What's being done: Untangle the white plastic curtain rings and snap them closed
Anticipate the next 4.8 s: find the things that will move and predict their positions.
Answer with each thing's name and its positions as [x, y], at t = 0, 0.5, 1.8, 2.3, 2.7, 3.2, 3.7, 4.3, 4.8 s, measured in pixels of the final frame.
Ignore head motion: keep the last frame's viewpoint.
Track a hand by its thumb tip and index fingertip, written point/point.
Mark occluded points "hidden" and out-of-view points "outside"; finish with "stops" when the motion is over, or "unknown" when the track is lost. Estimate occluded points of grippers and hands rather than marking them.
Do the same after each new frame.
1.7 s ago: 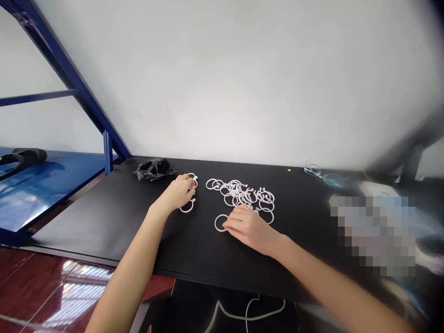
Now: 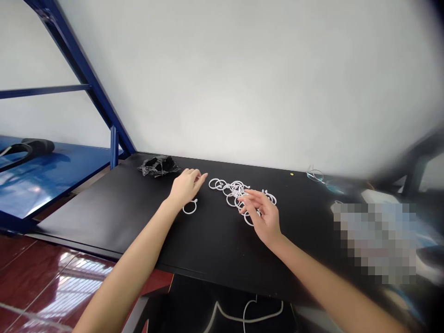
white plastic curtain ring: [214, 184] [214, 184] [232, 203] [237, 200] [208, 174] [195, 178] hidden hidden hidden
white plastic curtain ring: [221, 185] [221, 185] [221, 185] [221, 185] [221, 185] [221, 185] [221, 185] [235, 199] [195, 179]
left hand: [207, 175]/[200, 183] [217, 188]/[215, 185] [233, 203]/[238, 205] [238, 199]/[241, 211] [207, 168]/[207, 178] [196, 172]/[193, 177] [221, 189]/[221, 191] [234, 206]/[234, 201] [204, 183]/[202, 172]
right hand: [246, 200]/[244, 193] [247, 204]/[244, 198] [237, 209]/[235, 203] [243, 210]/[240, 214] [253, 202]/[247, 194] [244, 208]/[240, 205] [241, 210]/[237, 210] [243, 200]/[240, 202] [247, 197]/[243, 194]

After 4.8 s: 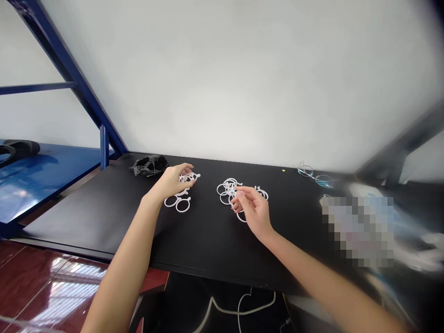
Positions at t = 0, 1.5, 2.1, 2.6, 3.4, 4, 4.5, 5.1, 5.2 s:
white plastic curtain ring: [222, 190] [221, 191] [226, 190] [217, 186] [223, 195] [229, 198] hidden hidden hidden
white plastic curtain ring: hidden hidden [234, 202] [242, 183] hidden hidden hidden hidden hidden
left hand: [197, 181]/[195, 169] [220, 193]/[224, 194] [226, 188]/[221, 186] [221, 181]/[215, 181] [229, 195]/[222, 193] [236, 200]/[230, 210] [205, 173]/[199, 185] [203, 178]/[201, 182] [208, 179]/[207, 184]
right hand: [239, 193]/[235, 190] [234, 196]/[235, 198] [230, 203]/[230, 206] [244, 185]/[247, 188] [232, 200]/[230, 194] [230, 205]/[230, 211] [240, 193]/[239, 191] [232, 205]/[231, 203] [231, 206]/[231, 203]

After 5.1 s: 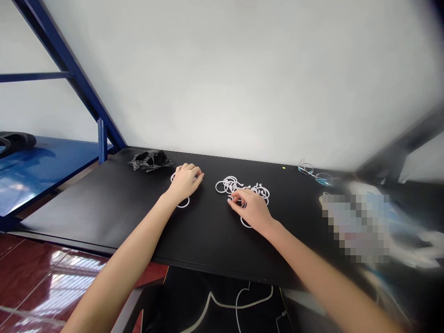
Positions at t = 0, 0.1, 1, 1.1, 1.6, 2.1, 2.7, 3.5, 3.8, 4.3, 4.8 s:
white plastic curtain ring: [221, 187] [221, 187] [227, 194] [228, 196] [221, 188] [194, 180] [195, 180] [198, 178] [198, 178] [198, 178] hidden
white plastic curtain ring: hidden hidden hidden hidden hidden [221, 187] [219, 186] [222, 192] [230, 193] [227, 191] [206, 186]
left hand: [203, 174]/[200, 178] [208, 175]/[207, 180] [234, 208]/[232, 187] [234, 209]/[236, 189] [227, 196]/[228, 185] [198, 182]/[197, 175] [221, 190]/[219, 192] [228, 184]/[235, 185] [232, 192]/[233, 195] [227, 186]/[225, 195] [210, 177]/[208, 181]
right hand: [232, 201]/[231, 200] [231, 202]/[230, 200] [237, 197]/[231, 190] [236, 198]/[234, 192] [241, 195]/[241, 184] [239, 194]/[238, 190] [241, 193]/[238, 191] [232, 198]/[228, 195] [234, 199]/[231, 198] [236, 196]/[232, 191] [245, 191]/[242, 186]

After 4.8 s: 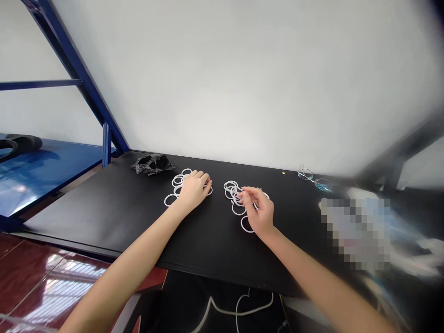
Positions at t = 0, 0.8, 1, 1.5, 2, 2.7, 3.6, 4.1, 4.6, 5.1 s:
white plastic curtain ring: [230, 185] [232, 180] [236, 172] [234, 187] [233, 184] [231, 191] hidden hidden hidden hidden
white plastic curtain ring: hidden hidden hidden hidden hidden hidden [234, 185] [231, 169] [229, 181] [229, 191]
white plastic curtain ring: hidden hidden hidden hidden hidden hidden [232, 192] [233, 180] hidden hidden
left hand: [210, 181]/[209, 185] [228, 180]/[231, 179] [233, 171]/[231, 171] [230, 184]/[230, 181] [232, 186]/[232, 179] [234, 189]/[234, 200] [225, 176]/[228, 177] [227, 166]/[231, 168] [227, 180]/[225, 179] [233, 182]/[233, 182]
right hand: [244, 195]/[242, 191] [251, 190]/[248, 187] [251, 189]/[249, 187] [240, 193]/[241, 185] [242, 190]/[242, 186] [233, 200]/[233, 204] [255, 182]/[254, 183] [259, 181]/[257, 182] [239, 194]/[238, 188] [240, 197]/[237, 196]

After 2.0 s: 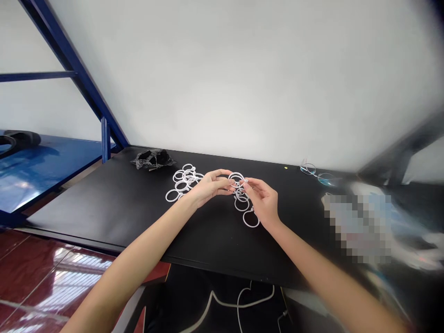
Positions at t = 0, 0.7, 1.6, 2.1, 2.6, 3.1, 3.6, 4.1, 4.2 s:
white plastic curtain ring: hidden hidden [236, 180] [232, 164] [231, 176] [231, 186] [215, 186] [204, 186] [204, 187]
white plastic curtain ring: hidden hidden [233, 187] [235, 175] hidden hidden hidden [222, 184] [222, 184]
left hand: [234, 181]/[233, 175] [236, 184]/[236, 196] [227, 171]/[229, 172] [228, 161]/[232, 163] [229, 175]/[227, 174] [235, 177]/[235, 177] [228, 175]/[222, 186] [210, 174]/[204, 182] [209, 175]/[205, 180]
right hand: [244, 185]/[244, 181] [235, 195]/[235, 199] [258, 177]/[257, 178] [261, 176]/[259, 177] [241, 189]/[240, 183] [242, 192]/[239, 191] [238, 194]/[240, 184] [244, 191]/[243, 186] [244, 191]/[243, 186]

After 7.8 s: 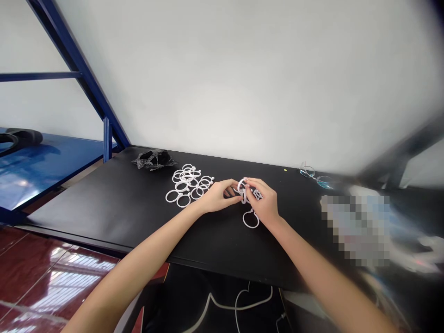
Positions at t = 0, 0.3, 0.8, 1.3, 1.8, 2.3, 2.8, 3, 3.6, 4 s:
white plastic curtain ring: [243, 194] [243, 193] [240, 190] [239, 192] [238, 185] [237, 193] [236, 196] [231, 192] [233, 196] hidden
white plastic curtain ring: [243, 184] [243, 183] [244, 180] [244, 180] [255, 174] [246, 181] [240, 186] stops
left hand: [243, 199]/[243, 190] [246, 203]/[243, 191] [244, 192]/[242, 196] [244, 192]/[240, 195] [235, 175]/[231, 193] [240, 193]/[234, 199] [238, 188]/[234, 197] [234, 178]/[228, 194] [233, 183]/[237, 196] [225, 174]/[219, 187]
right hand: [248, 186]/[242, 184] [246, 188]/[243, 182] [247, 187]/[246, 178] [246, 189]/[246, 178] [253, 183]/[257, 170] [244, 189]/[245, 176] [232, 201]/[231, 196] [236, 202]/[235, 191] [236, 203]/[231, 203] [235, 194]/[234, 192]

